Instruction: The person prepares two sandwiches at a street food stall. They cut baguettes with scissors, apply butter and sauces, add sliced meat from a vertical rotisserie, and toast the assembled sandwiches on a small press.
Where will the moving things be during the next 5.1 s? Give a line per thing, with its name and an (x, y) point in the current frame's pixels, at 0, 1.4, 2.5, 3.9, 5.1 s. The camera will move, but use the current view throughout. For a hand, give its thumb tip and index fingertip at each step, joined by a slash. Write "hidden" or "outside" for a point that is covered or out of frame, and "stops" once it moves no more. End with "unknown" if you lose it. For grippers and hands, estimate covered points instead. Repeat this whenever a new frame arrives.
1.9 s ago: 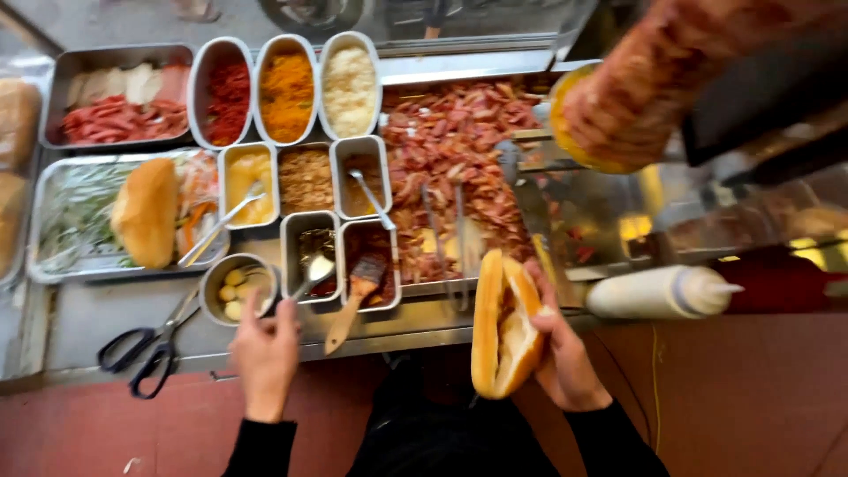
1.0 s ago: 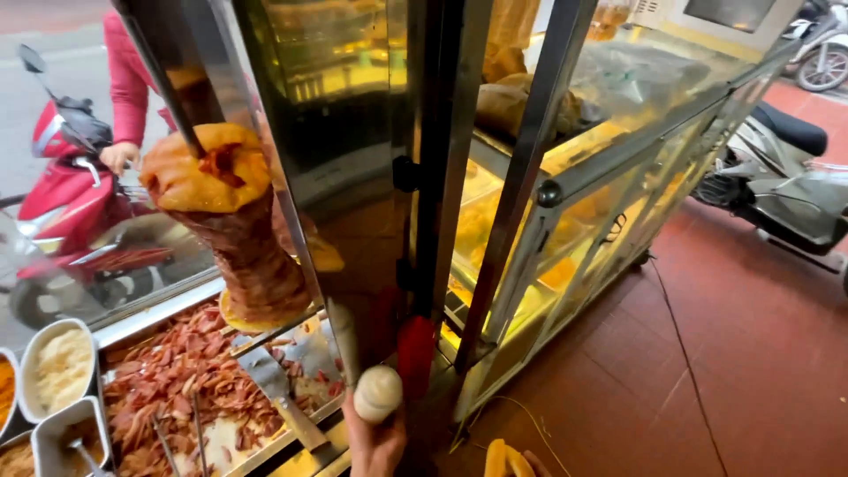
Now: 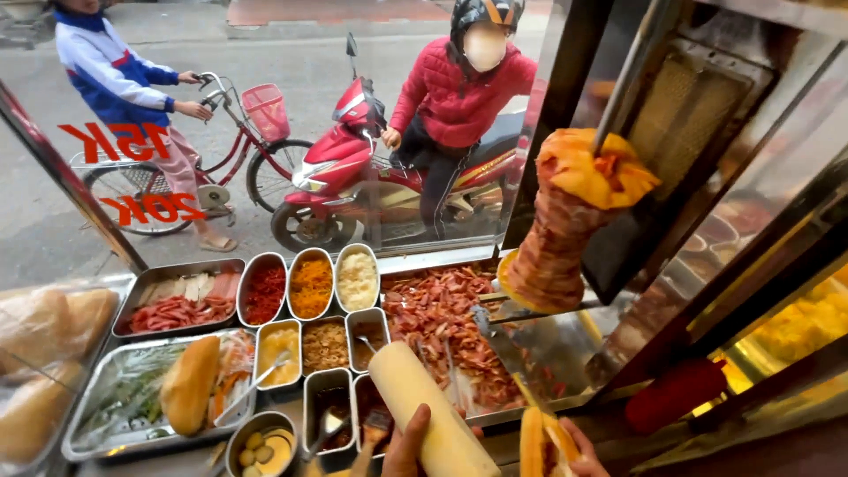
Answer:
split baguette sandwich: (546, 445) (482, 464) outside outside (545, 414)
white squeeze bottle: (431, 413) (437, 399) (462, 372) (642, 404) (642, 404)
left hand: (424, 401)/(432, 404) (481, 444)/(443, 389) (504, 406)/(463, 357) outside/(591, 458) (452, 426)/(446, 390)
right hand: (574, 460)/(564, 421) (488, 440)/(492, 401) (507, 462)/(504, 418) outside/(653, 457) (557, 395)/(562, 374)

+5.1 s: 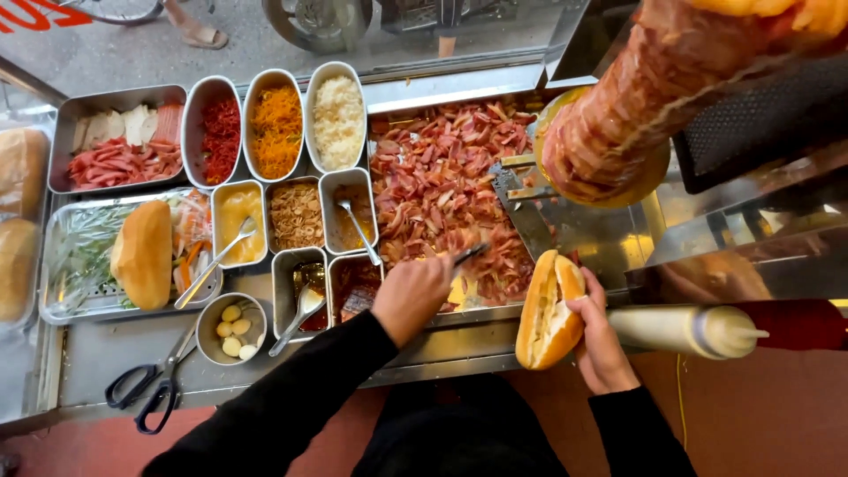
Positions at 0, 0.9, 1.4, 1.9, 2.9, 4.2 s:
split baguette sandwich: (550, 310) (525, 268) (485, 265) (531, 280) (494, 259) (522, 282)
metal tongs: (450, 265) (425, 278) (460, 276) (417, 276) (443, 281) (430, 253)
left hand: (444, 301)/(439, 268) (426, 299)/(430, 270) (443, 303)/(442, 263) (395, 289)/(403, 267) (422, 315)/(431, 279) (410, 263)/(427, 239)
right hand: (569, 297)/(585, 264) (536, 255)/(571, 233) (514, 262)/(522, 235) (555, 269)/(574, 249) (506, 247)/(539, 232) (538, 273)/(560, 245)

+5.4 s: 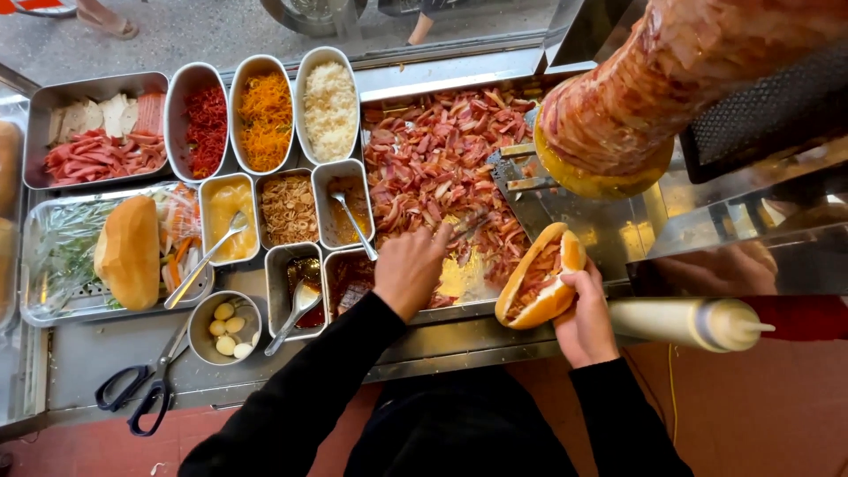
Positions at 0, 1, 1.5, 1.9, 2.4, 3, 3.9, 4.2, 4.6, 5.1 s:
split baguette sandwich: (541, 277) (520, 255) (507, 257) (524, 277) (508, 271) (519, 287) outside outside (601, 420) (547, 417)
white squeeze bottle: (682, 323) (682, 323) (682, 323) (682, 323) (682, 323) (682, 323) (674, 304) (738, 435) (680, 448) (600, 369)
metal tongs: (450, 236) (453, 272) (463, 286) (427, 259) (466, 276) (434, 262) (511, 381) stops
left hand: (433, 255)/(446, 228) (425, 310)/(436, 273) (434, 316)/(443, 274) (418, 287)/(414, 248) (445, 306)/(449, 275) (430, 286)/(407, 242) (611, 289)/(657, 284) (698, 365)/(721, 381) (679, 449)/(635, 366) (621, 365)/(553, 302)
right hand: (563, 273)/(578, 250) (531, 251)/(564, 229) (529, 266)/(524, 239) (541, 273)/(558, 244) (529, 268)/(546, 242) (540, 293)/(548, 256) outside outside/(737, 454) (626, 414)/(616, 363) (565, 396)/(555, 347)

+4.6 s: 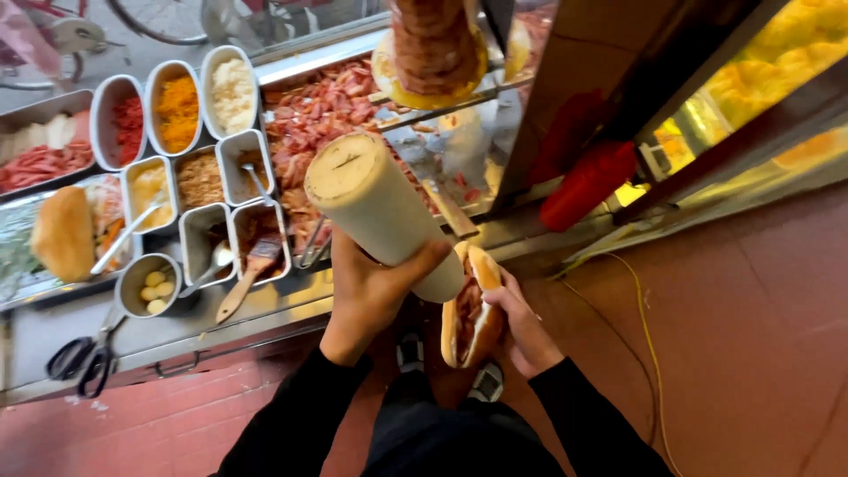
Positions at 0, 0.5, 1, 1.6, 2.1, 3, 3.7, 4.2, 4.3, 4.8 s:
split baguette sandwich: (472, 307) (422, 313) (434, 312) (619, 384) (615, 368) (469, 387) outside outside outside outside
white squeeze bottle: (384, 216) (341, 184) (351, 174) (547, 295) (518, 205) (501, 217) stops
metal tongs: (313, 242) (313, 242) (313, 242) (313, 242) (313, 242) (285, 321) outside outside outside outside
left hand: (450, 260)/(405, 200) (403, 206)/(353, 173) (413, 190)/(366, 153) (514, 260)/(541, 267) (486, 230)/(531, 246) (337, 323)/(331, 279) outside outside outside outside
right hand: (482, 292)/(486, 260) (427, 286)/(430, 255) (446, 292)/(450, 261) (658, 386)/(645, 370) (666, 358)/(580, 356) (482, 402)/(494, 361) outside outside outside outside

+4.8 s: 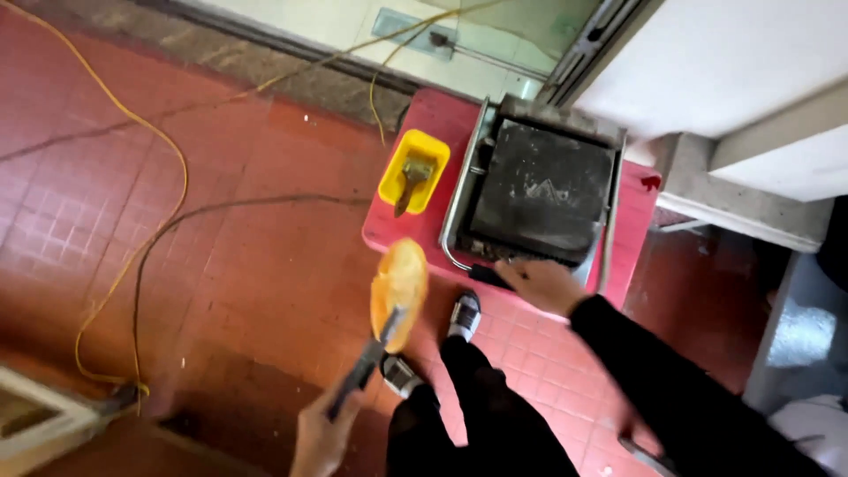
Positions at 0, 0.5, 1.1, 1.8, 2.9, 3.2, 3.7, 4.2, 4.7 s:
split baguette sandwich: (398, 294) (514, 204) (501, 221) (486, 242) hidden hidden hidden hidden hidden
metal tongs: (364, 364) (487, 240) (469, 257) (453, 264) (412, 293) (328, 356) outside outside outside
sandwich press lid: (543, 192) (567, 142) (545, 198) (548, 191) (542, 197) (533, 194) hidden hidden hidden
left hand: (358, 394)/(355, 376) (479, 262)/(475, 256) (472, 263)/(470, 255) (450, 282)/(445, 271) (393, 313)/(385, 334) (324, 391)/(345, 399) outside outside outside
right hand: (496, 265)/(510, 287) (595, 128)/(615, 186) (506, 271)/(522, 285) (509, 260)/(526, 280) (508, 265)/(521, 284) (491, 271)/(497, 273) (289, 373)/(282, 353) outside outside

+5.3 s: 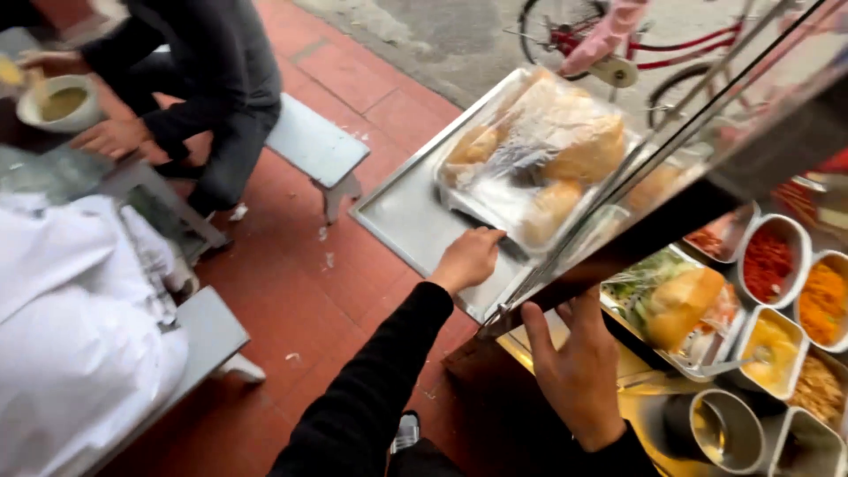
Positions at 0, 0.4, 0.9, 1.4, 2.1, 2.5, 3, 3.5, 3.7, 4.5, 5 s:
plain baguette: (682, 306) (688, 298) (817, 428) outside outside outside outside outside outside outside outside
black-handled scissors: (601, 386) (601, 386) (608, 387) (562, 387) outside outside outside outside outside outside outside
left hand: (495, 246)/(505, 232) (467, 300)/(474, 289) (573, 392)/(593, 375) (546, 431)/(548, 377) outside outside outside outside outside outside outside
right hand: (528, 309)/(568, 271) (655, 283)/(729, 290) (830, 467)/(833, 407) outside outside outside outside outside outside outside outside

